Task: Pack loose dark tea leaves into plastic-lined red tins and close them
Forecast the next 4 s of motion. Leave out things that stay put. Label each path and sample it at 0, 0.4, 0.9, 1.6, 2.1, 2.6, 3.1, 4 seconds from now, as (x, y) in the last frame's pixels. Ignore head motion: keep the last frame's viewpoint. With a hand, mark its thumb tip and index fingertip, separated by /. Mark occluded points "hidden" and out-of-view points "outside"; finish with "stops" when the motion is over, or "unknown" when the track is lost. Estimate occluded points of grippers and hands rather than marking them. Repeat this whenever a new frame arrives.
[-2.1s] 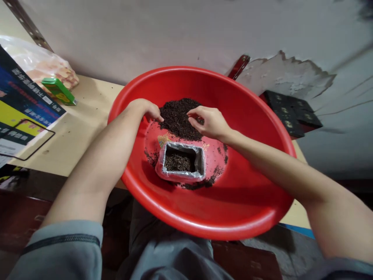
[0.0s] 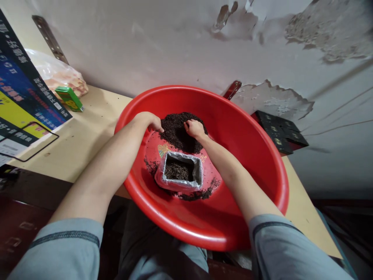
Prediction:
right hand: (184, 123)/(186, 125) (184, 125)/(186, 128) (173, 150)/(178, 153) (170, 167)/(171, 168) (170, 166)/(174, 166) (175, 165)/(174, 169) (173, 172)/(170, 171) (181, 174)/(176, 174)

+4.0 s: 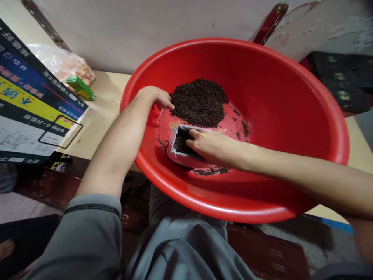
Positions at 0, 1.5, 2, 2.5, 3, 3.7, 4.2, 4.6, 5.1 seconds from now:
red rectangular tin: (190, 148) (198, 135) (190, 148) (191, 140) (191, 151) (192, 141) stops
clear plastic liner bag: (191, 144) (201, 128) (191, 144) (192, 134) (192, 149) (194, 137) stops
left hand: (174, 109)/(173, 106) (177, 111)/(176, 106) (178, 111)/(176, 107) (176, 111)/(174, 105) (176, 113)/(173, 106) (179, 114)/(177, 109) (177, 111)/(176, 105) (192, 104)/(192, 97) (182, 123)/(179, 119)
right hand: (193, 149)/(189, 150) (202, 139)/(187, 133) (195, 148)/(181, 144) (197, 141)/(181, 146) (189, 146)/(184, 143) (208, 100)/(205, 96) (196, 106)/(201, 99) (204, 92)/(203, 93) (180, 140)/(180, 139)

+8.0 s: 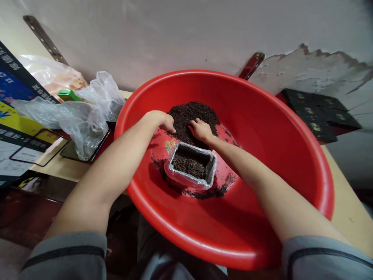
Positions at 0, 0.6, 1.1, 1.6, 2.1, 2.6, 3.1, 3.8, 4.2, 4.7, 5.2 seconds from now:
right hand: (189, 126)/(190, 124) (183, 156)/(178, 152) (198, 144)/(205, 126) (194, 129)/(190, 117) (177, 143)/(181, 127) (174, 129)/(171, 122) (192, 145)/(188, 142) (185, 106)/(184, 118) (181, 162)/(177, 165) (185, 152)/(181, 151) (186, 131)/(186, 126)

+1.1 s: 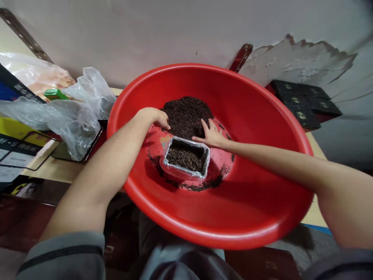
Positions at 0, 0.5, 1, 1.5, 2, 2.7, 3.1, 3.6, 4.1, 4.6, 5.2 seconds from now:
right hand: (192, 139)/(199, 121) (188, 124)/(184, 113) (172, 139)/(175, 123) (168, 125)/(165, 119) (186, 140)/(182, 137) (176, 101)/(176, 113) (175, 156)/(171, 159) (179, 147)/(175, 146) (180, 127)/(180, 122) (176, 143)/(176, 142) (180, 187)/(167, 155)

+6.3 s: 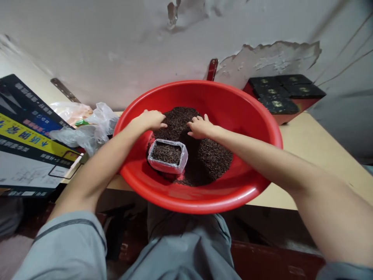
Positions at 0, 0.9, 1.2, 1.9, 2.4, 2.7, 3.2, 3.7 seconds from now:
red rectangular tin: (167, 157) (176, 162) (176, 157) (177, 162) stops
clear plastic liner bag: (168, 153) (176, 158) (176, 153) (177, 158) stops
left hand: (170, 127)/(170, 119) (173, 170)/(168, 149) (173, 170)/(167, 147) (173, 169)/(165, 142) (158, 138)/(153, 137) (156, 141)/(157, 136) (157, 131)/(161, 128) (170, 170)/(176, 156)
right hand: (186, 132)/(188, 125) (180, 170)/(175, 149) (178, 171)/(176, 148) (180, 152)/(178, 133) (192, 143)/(190, 134) (186, 136)/(184, 127) (171, 157)/(164, 149) (187, 159)/(180, 164)

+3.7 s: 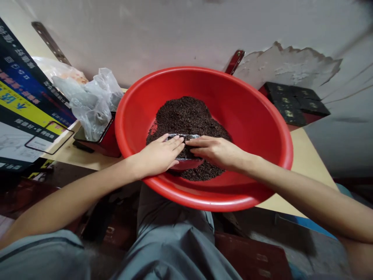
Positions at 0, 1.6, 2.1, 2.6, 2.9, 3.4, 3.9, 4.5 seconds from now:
red rectangular tin: (184, 153) (188, 152) (186, 153) (184, 156) (183, 162) stops
clear plastic liner bag: (184, 148) (191, 145) (184, 150) (186, 150) (190, 141) (189, 147) (196, 141) (182, 148)
right hand: (198, 153)/(188, 157) (195, 136)/(195, 141) (182, 144)/(183, 142) unknown

